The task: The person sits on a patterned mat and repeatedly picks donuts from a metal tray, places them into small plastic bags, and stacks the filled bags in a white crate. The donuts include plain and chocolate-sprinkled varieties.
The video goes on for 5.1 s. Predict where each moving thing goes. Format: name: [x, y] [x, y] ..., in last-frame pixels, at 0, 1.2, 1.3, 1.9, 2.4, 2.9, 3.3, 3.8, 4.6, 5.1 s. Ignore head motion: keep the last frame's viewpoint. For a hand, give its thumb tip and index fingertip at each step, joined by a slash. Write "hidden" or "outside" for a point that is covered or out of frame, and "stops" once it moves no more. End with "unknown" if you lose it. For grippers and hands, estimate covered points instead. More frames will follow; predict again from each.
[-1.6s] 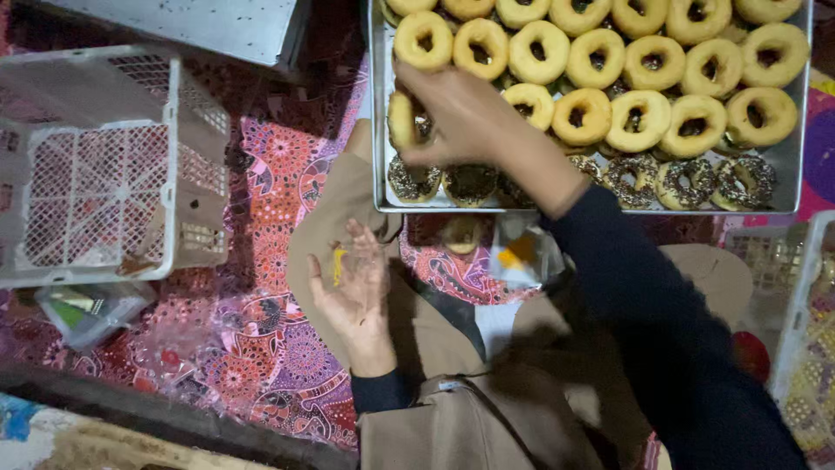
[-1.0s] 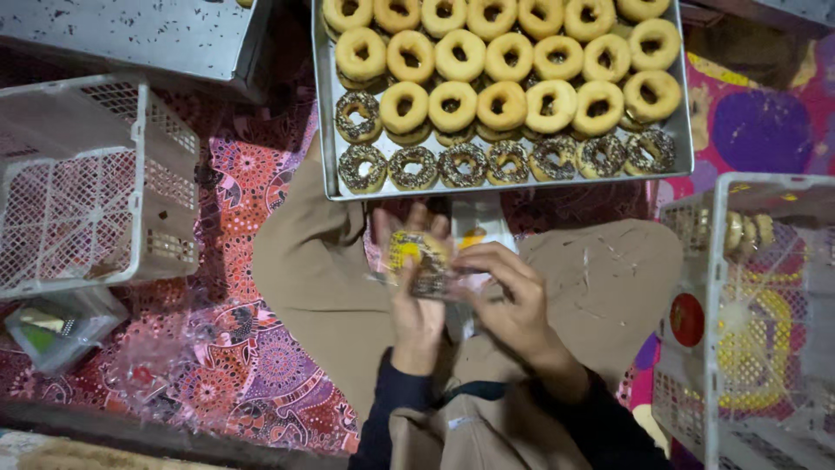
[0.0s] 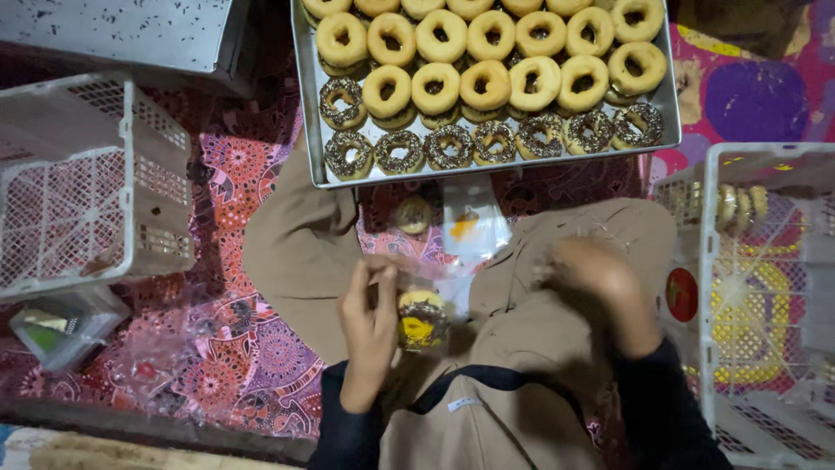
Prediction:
chocolate-sprinkled donut: [421, 319] [408, 231] [411, 222] [413, 216] [414, 210] [414, 210] [414, 210] [414, 210] [414, 210] hidden
small clear plastic bag with yellow logo: [421, 313] [406, 232] [411, 225] [413, 217] [414, 210] [414, 210] [414, 210] [414, 210] [414, 210] hidden
chocolate-sprinkled donut: [388, 91] [388, 91] [388, 91] [388, 91] [376, 102] [394, 231] [485, 342] [492, 300] [383, 271] [411, 227]
small clear plastic bag with yellow logo: hidden hidden [462, 231] [450, 207] [312, 229] [392, 231] [482, 333] [487, 297] [385, 269] [411, 227]
left hand: [392, 266]/[401, 268] [391, 239]/[383, 249] [402, 224]/[386, 230] [432, 231]/[432, 212] [261, 230]/[283, 215] [381, 227]/[350, 186] [480, 293]/[468, 273] [472, 323]/[464, 311] [346, 254]/[343, 255] [389, 229]/[384, 233]
right hand: [537, 269]/[548, 262] [465, 226]/[471, 208] [467, 203]/[464, 182] [426, 316]/[401, 259] [390, 143]/[385, 82] [443, 280]/[432, 239] [497, 288]/[486, 256] [483, 338]/[476, 326] [397, 255]/[399, 250] [461, 227]/[479, 222]

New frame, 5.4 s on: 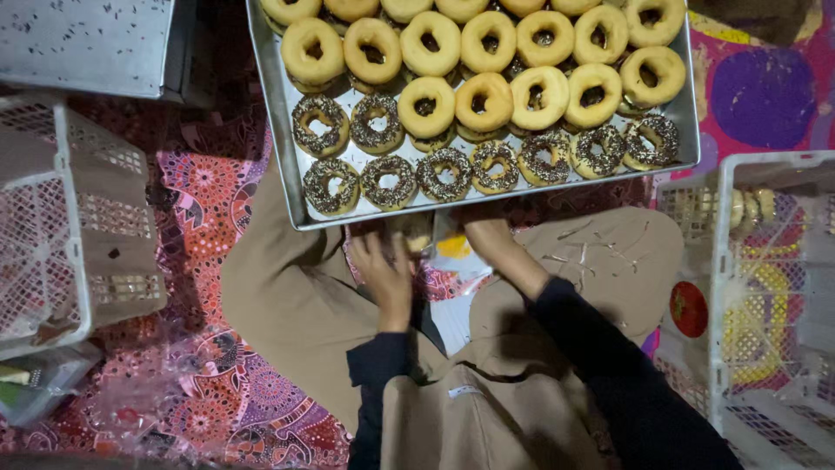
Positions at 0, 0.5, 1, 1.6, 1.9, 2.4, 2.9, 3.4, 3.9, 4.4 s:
chocolate-sprinkled donut: [415, 235] [411, 240] [406, 246] [406, 246] [406, 246] [406, 246] [406, 246] [406, 246] [406, 246] [490, 284]
small clear plastic bag with yellow logo: [415, 235] [411, 241] [406, 248] [406, 248] [406, 248] [406, 248] [406, 248] [406, 248] [406, 248] [491, 286]
chocolate-sprinkled donut: [427, 106] [427, 106] [427, 180] [412, 315] [485, 436] [492, 410] [448, 375] [453, 362] [352, 320] [407, 249]
small clear plastic bag with yellow logo: [457, 244] [430, 266] [313, 266] [409, 305] [480, 413] [495, 392] [460, 366] [465, 358] [355, 318] [407, 250]
left hand: [401, 241]/[383, 237] [378, 270]/[379, 248] [265, 264]/[287, 247] [400, 295]/[390, 256] [459, 356]/[444, 350] [486, 420]/[478, 414] [447, 409]/[444, 386] [445, 395]/[441, 380] [318, 332]/[315, 326] [397, 249]/[380, 254]
right hand: [458, 216]/[456, 204] [452, 375]/[409, 330] [440, 210]/[436, 138] [441, 336]/[446, 315] [495, 367]/[479, 345] [494, 419]/[487, 417] [496, 400]/[490, 388] [506, 386]/[490, 377] [383, 308]/[380, 304] [413, 250]/[439, 238]

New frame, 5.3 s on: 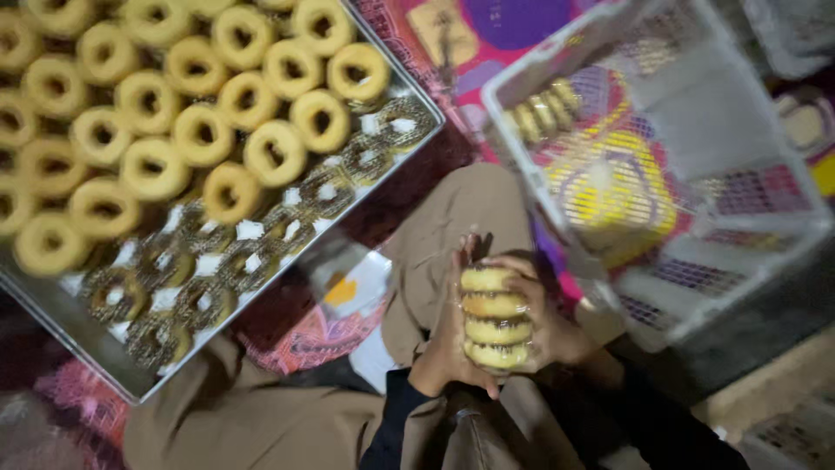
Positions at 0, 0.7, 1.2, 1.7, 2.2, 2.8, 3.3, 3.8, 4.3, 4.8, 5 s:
donut wrapped in clear plastic: [488, 279] [608, 54] [620, 58] [634, 63] [634, 63] [634, 63] [634, 63] [634, 63] [634, 63] [620, 67] [624, 63]
left hand: [500, 394]/[459, 245] [371, 327]/[358, 285] [402, 322]/[390, 279] [401, 313]/[395, 277] [409, 308]/[405, 278] [406, 310]/[407, 282] [410, 306]/[412, 280] [406, 305]/[406, 278] [410, 305]/[412, 278] [413, 310]/[413, 282] [412, 313]/[412, 283]
right hand: [497, 346]/[503, 287] [565, 84]/[608, 40] [560, 76]/[602, 49] [527, 184]/[525, 181] [511, 178]/[505, 173] [531, 164]/[526, 165] [565, 162]/[570, 157] [581, 133]/[582, 129] [610, 76]/[630, 67] [615, 72]/[623, 57] [656, 71]/[653, 68]

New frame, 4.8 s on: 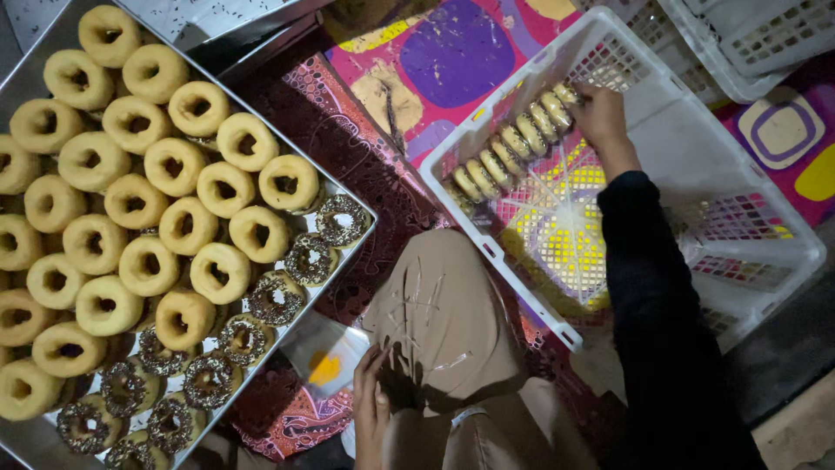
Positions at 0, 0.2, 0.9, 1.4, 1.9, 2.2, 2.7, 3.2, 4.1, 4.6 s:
chocolate-sprinkled donut: [184, 319] [184, 319] [184, 319] [184, 319] [184, 319] [184, 319] [184, 319] [184, 319] [184, 319] [187, 289]
small clear plastic bag with yellow logo: hidden hidden hidden hidden hidden hidden hidden [332, 346] [236, 441] outside
donut wrapped in clear plastic: [569, 98] [573, 93] [598, 117] [523, 244] [514, 191] [502, 184] hidden hidden hidden hidden
left hand: [380, 389]/[383, 351] [377, 394]/[382, 354] [359, 403]/[360, 367] [335, 426]/[313, 406] [274, 467]/[220, 459] [285, 441]/[233, 437] outside/[194, 467] outside outside outside
right hand: [568, 99]/[574, 83] [607, 97]/[604, 94] [599, 129]/[608, 138] [517, 246]/[508, 231] [500, 187]/[503, 162] [499, 181]/[501, 160] [503, 183]/[501, 154] [322, 332]/[320, 319] [297, 461]/[235, 414] [207, 306]/[179, 263]

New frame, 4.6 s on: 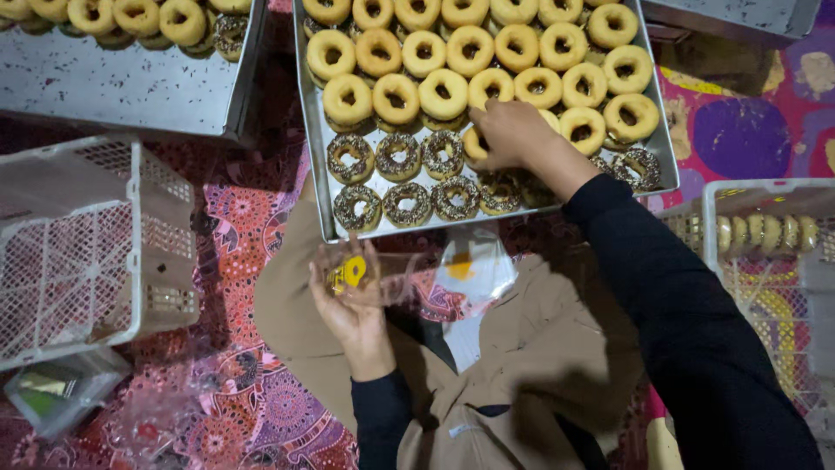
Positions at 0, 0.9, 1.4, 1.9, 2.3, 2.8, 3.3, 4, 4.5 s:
chocolate-sprinkled donut: [480, 144] [515, 328] [470, 290] [552, 454] [532, 378] [459, 350] [434, 350] [448, 365] [459, 374]
small clear plastic bag with yellow logo: [365, 275] [452, 274] [453, 273] [537, 428] [517, 364] [465, 352] [440, 355] [467, 356] [477, 360]
left hand: [313, 268]/[324, 251] [403, 287]/[440, 249] [463, 298]/[448, 240] [521, 385]/[510, 377] [528, 427]/[516, 405] [465, 401]/[457, 386] [431, 393]/[424, 380] [465, 421]/[456, 413] [470, 424]/[468, 411]
right hand: [474, 166]/[486, 123] [524, 352]/[545, 312] [506, 341]/[502, 290] [564, 397]/[564, 376] [529, 440]/[524, 418] [521, 390]/[507, 369] [495, 389]/[487, 379] [504, 442]/[470, 414] [521, 391]/[521, 371]

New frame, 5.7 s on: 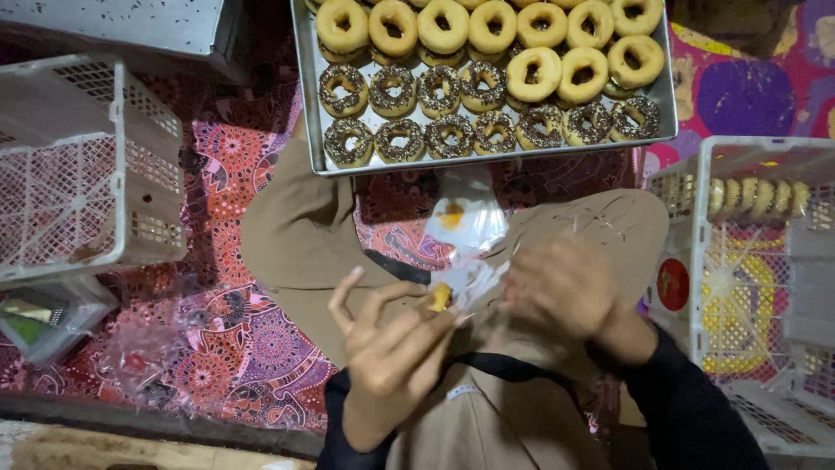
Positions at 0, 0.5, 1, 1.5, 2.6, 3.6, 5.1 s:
chocolate-sprinkled donut: [440, 298] [363, 257] [381, 230] [400, 203] stops
small clear plastic bag with yellow logo: [459, 289] [368, 257] [384, 230] [400, 203] stops
chocolate-sprinkled donut: [534, 74] [534, 74] [534, 74] [534, 74] [494, 226] [532, 244] [488, 302]
small clear plastic bag with yellow logo: hidden hidden [462, 226] [518, 212] [458, 205] [436, 225] [485, 298]
left hand: [447, 329]/[446, 316] [338, 266]/[332, 264] [396, 215]/[385, 223] [537, 260]/[543, 233] [419, 209]/[435, 186] [396, 214]/[408, 209] [478, 335]/[478, 317]
right hand: [505, 289]/[503, 270] [393, 251]/[394, 252] [469, 189]/[474, 176] [508, 244]/[503, 211] [501, 258]/[522, 223] [542, 272]/[556, 233] [524, 344]/[518, 325]

